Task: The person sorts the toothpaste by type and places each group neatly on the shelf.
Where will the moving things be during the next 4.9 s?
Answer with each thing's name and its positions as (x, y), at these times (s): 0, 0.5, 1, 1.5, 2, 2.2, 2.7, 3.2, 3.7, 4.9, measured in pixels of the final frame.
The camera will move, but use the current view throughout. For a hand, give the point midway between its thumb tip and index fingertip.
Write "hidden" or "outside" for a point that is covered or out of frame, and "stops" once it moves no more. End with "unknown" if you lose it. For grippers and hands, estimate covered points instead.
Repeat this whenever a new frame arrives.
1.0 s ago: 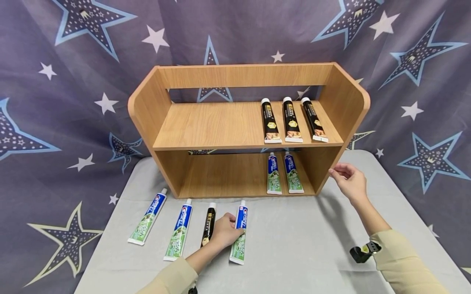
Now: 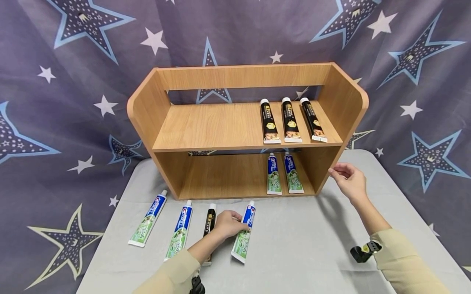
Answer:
blue and green toothpaste tube: (244, 233) (248, 227) (249, 220) (250, 211) (254, 194) (253, 189) (254, 175) stops
left hand: (241, 225) (244, 219) (245, 213) (246, 205) (249, 190) (248, 186) (250, 173) (249, 169) (240, 176) (221, 196)

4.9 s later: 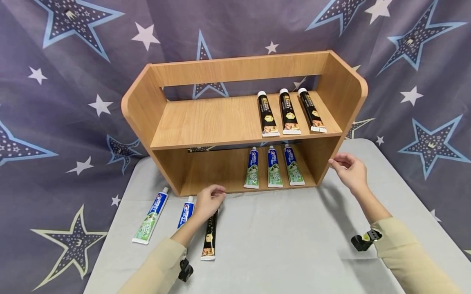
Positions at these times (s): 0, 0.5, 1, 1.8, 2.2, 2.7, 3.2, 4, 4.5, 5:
black toothpaste tube: (210, 233) (210, 233) (213, 231) (217, 232) (219, 233) (219, 232) (217, 232) (220, 224) (224, 222) (234, 214)
left hand: (221, 192) (213, 200) (207, 216) (211, 228) (211, 228) (211, 228) (210, 228) (217, 219) (218, 213) (218, 204)

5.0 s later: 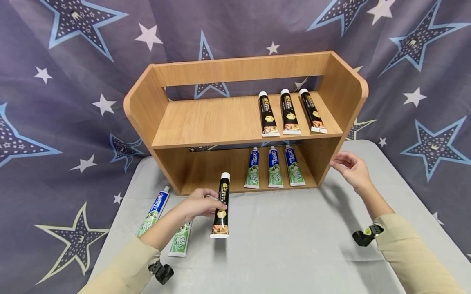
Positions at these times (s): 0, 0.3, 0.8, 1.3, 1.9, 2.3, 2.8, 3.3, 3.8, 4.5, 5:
black toothpaste tube: (222, 206) (222, 203) (223, 200) (228, 191) (233, 183) (234, 181) (236, 178) (240, 173) (239, 169) (239, 159) (240, 148)
left hand: (218, 203) (219, 199) (220, 195) (224, 187) (228, 179) (230, 177) (233, 173) (236, 170) (235, 166) (235, 156) (236, 145)

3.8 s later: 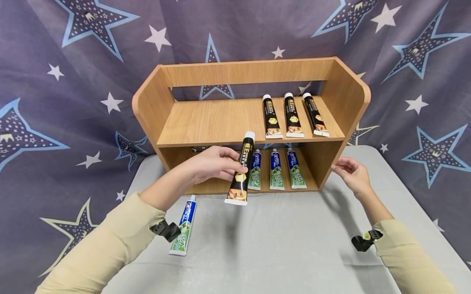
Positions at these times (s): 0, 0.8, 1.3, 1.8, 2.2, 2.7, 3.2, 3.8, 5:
black toothpaste tube: (242, 169) (242, 159) (243, 148) (246, 137) (247, 127) (248, 119) (245, 117) (251, 117) (251, 117)
left hand: (239, 166) (239, 156) (240, 146) (243, 136) (239, 122) (244, 117) (237, 113) (242, 113) (242, 114)

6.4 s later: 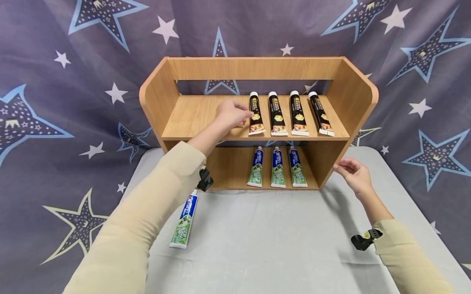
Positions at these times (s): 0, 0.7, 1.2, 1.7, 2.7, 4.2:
left hand: (246, 114) (233, 128) (224, 152) (210, 178) (189, 201) (184, 214)

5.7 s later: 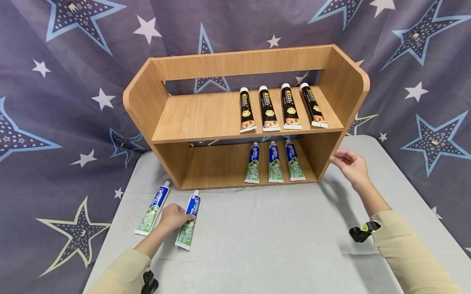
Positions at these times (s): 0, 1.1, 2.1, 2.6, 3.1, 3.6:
blue and green toothpaste tube: (189, 221) (199, 206) (213, 188) (222, 174) (226, 167) hidden
left hand: (184, 217) (195, 202) (208, 184) (217, 173) (223, 165) unknown

